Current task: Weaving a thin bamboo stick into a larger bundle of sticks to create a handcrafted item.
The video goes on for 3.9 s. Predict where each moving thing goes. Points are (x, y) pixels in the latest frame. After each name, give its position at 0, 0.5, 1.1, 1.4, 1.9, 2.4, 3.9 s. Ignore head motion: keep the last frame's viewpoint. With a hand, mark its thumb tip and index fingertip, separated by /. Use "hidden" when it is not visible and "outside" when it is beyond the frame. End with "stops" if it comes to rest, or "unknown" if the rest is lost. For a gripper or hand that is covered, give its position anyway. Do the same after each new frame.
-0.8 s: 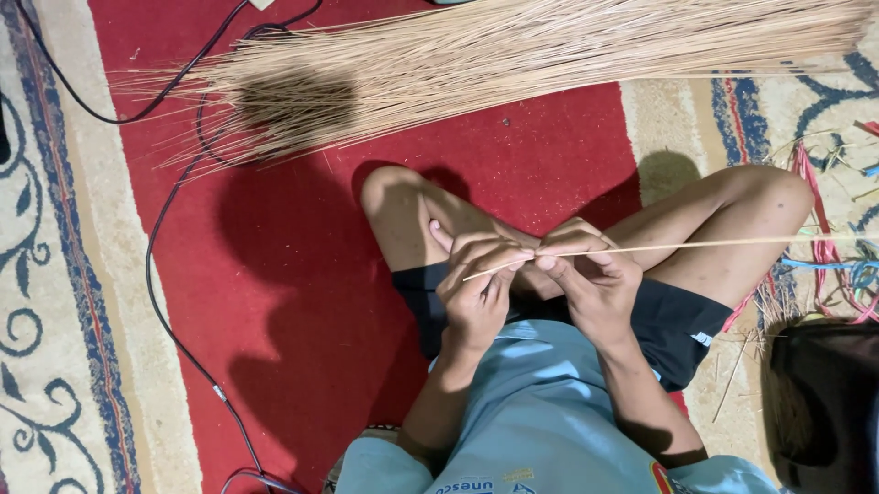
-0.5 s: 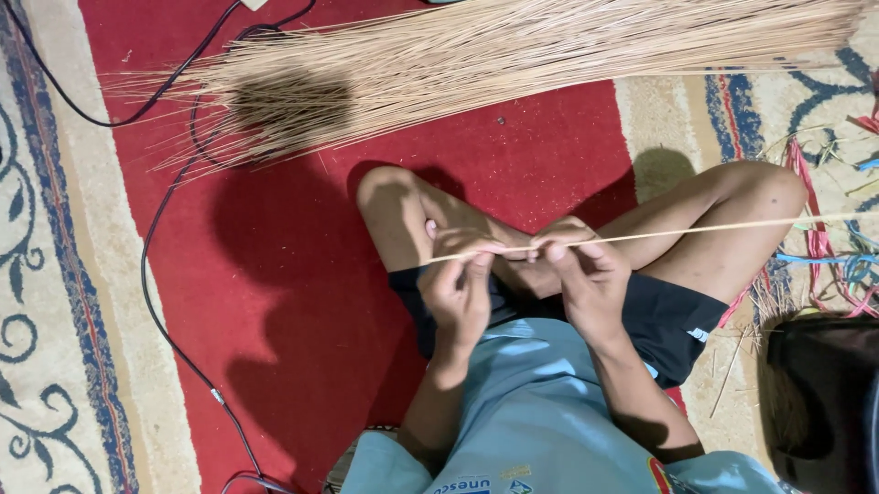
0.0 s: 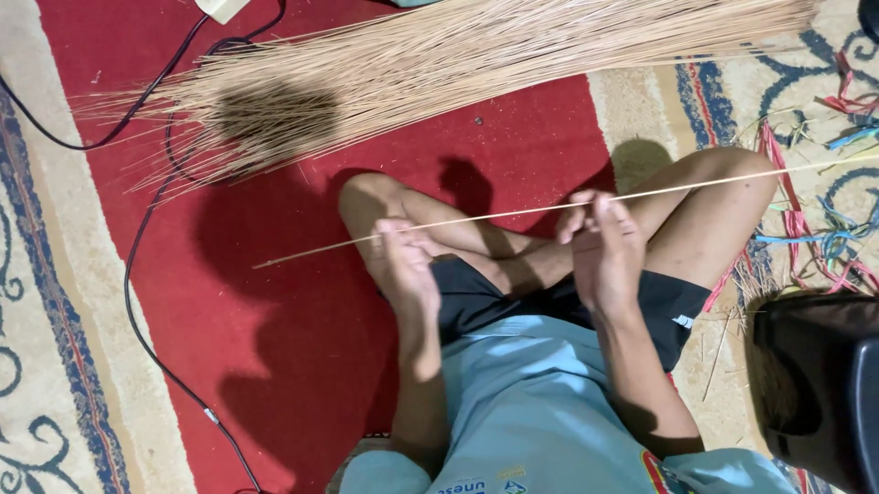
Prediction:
single thin bamboo stick: (632, 196) (553, 208) (578, 209) (576, 210) (572, 213) (563, 213) (563, 213)
left hand: (388, 224)/(406, 231) (373, 223)/(394, 219) (504, 211)/(512, 209) (515, 215)/(520, 212) (505, 206)/(504, 192) (417, 114)/(419, 91) (442, 72)/(441, 61)
right hand: (602, 198)/(575, 195) (668, 188)/(650, 188) (567, 219)/(554, 227) (571, 227)/(570, 198) (551, 221)/(556, 201) (537, 103)/(535, 95) (511, 72)/(506, 81)

